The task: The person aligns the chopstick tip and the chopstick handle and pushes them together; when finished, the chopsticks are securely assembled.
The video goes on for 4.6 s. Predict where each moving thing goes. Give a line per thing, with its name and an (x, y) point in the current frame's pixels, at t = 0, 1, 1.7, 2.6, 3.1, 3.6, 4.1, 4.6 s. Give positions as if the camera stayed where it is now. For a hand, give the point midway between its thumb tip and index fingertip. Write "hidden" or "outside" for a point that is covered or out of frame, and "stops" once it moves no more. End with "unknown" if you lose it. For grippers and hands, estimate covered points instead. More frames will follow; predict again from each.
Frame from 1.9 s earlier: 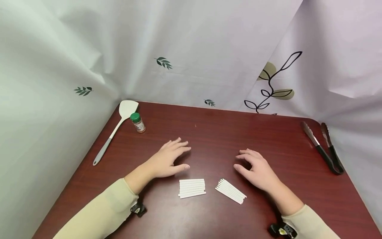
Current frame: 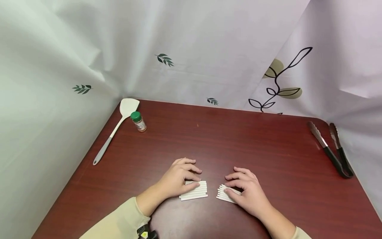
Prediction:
white chopstick handle: (195, 182) (196, 182) (204, 186) (206, 190) (207, 189) stops
left hand: (198, 186) (197, 186) (208, 191) (210, 194) (210, 194) (209, 194) (210, 194) (212, 194)

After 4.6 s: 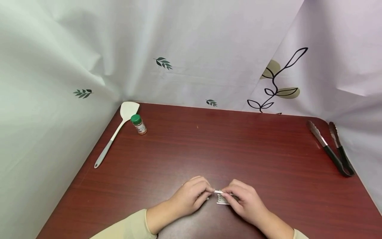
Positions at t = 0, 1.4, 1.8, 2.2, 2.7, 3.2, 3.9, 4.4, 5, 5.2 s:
white chopstick handle: (209, 191) (206, 177) (191, 166) (180, 161) (176, 159) (174, 157) stops
white chopstick tip: (232, 195) (214, 154) (199, 144) (185, 140) (178, 139) stops
left hand: (212, 195) (205, 189) (190, 170) (179, 166) (172, 164) (171, 162) (171, 160) (172, 158) (189, 172) (193, 177)
right hand: (220, 197) (214, 146) (198, 138) (181, 137) (173, 138) (172, 136) (172, 134) (191, 139) (220, 157) (223, 164)

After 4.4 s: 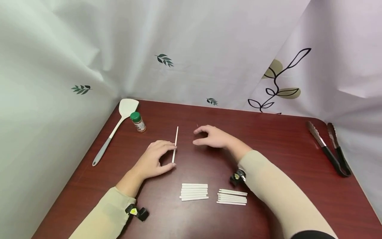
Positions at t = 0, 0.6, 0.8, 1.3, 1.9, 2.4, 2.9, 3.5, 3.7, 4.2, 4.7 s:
left hand: (173, 157) (189, 171) (193, 176) (198, 183) (198, 189) (199, 190) (199, 190) (199, 190) (199, 190) (199, 190) (203, 190)
right hand: (191, 138) (220, 157) (223, 163) (226, 172) (226, 187) (226, 196) (225, 197) (225, 200) (226, 199) (226, 196) (227, 189)

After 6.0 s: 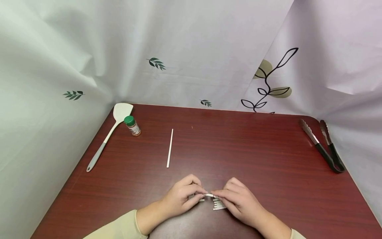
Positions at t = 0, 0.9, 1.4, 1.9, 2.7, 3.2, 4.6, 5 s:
white chopstick handle: (201, 193) (202, 194) (202, 194) (203, 194) (204, 195) (204, 194) (202, 183) (195, 179)
white chopstick tip: (225, 198) (226, 198) (225, 198) (226, 198) (227, 199) (228, 196) (212, 158) (200, 154)
left hand: (204, 198) (204, 197) (204, 199) (205, 199) (206, 199) (205, 198) (198, 193) (194, 188)
right hand: (214, 198) (214, 199) (213, 201) (214, 202) (213, 202) (218, 196) (210, 157) (197, 152)

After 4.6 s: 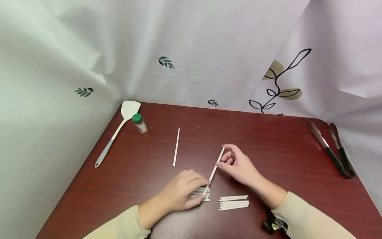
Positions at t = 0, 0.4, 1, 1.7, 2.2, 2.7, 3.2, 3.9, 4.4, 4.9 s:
white chopstick handle: (209, 183) (202, 179) (193, 169) (186, 160) stops
white chopstick tip: (219, 159) (207, 153) (195, 147) (189, 140) (188, 138) stops
left hand: (205, 193) (200, 188) (191, 178) (183, 168) (181, 165) (182, 164) (185, 166) (194, 181) (198, 186) (199, 189)
right hand: (217, 157) (204, 151) (193, 144) (186, 137) (185, 135) (185, 132) (197, 134) (217, 147) (222, 161) (221, 180)

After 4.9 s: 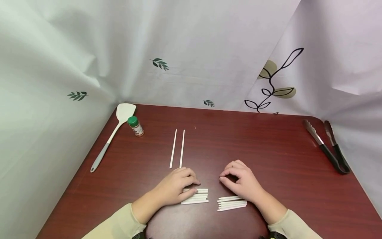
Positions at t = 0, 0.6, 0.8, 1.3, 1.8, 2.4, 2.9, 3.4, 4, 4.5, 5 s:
white chopstick tip: (232, 197) (232, 197) (232, 197) (232, 197) (231, 196) (232, 199) (232, 192) (232, 188) (229, 192) (227, 196) (227, 197)
left hand: (196, 190) (196, 193) (196, 193) (198, 196) (198, 195) (199, 196) (199, 194) (203, 194) stops
right hand: (218, 180) (218, 196) (218, 199) (219, 203) (218, 202) (219, 206) (219, 196) (219, 189) (216, 194) (213, 198) (213, 199)

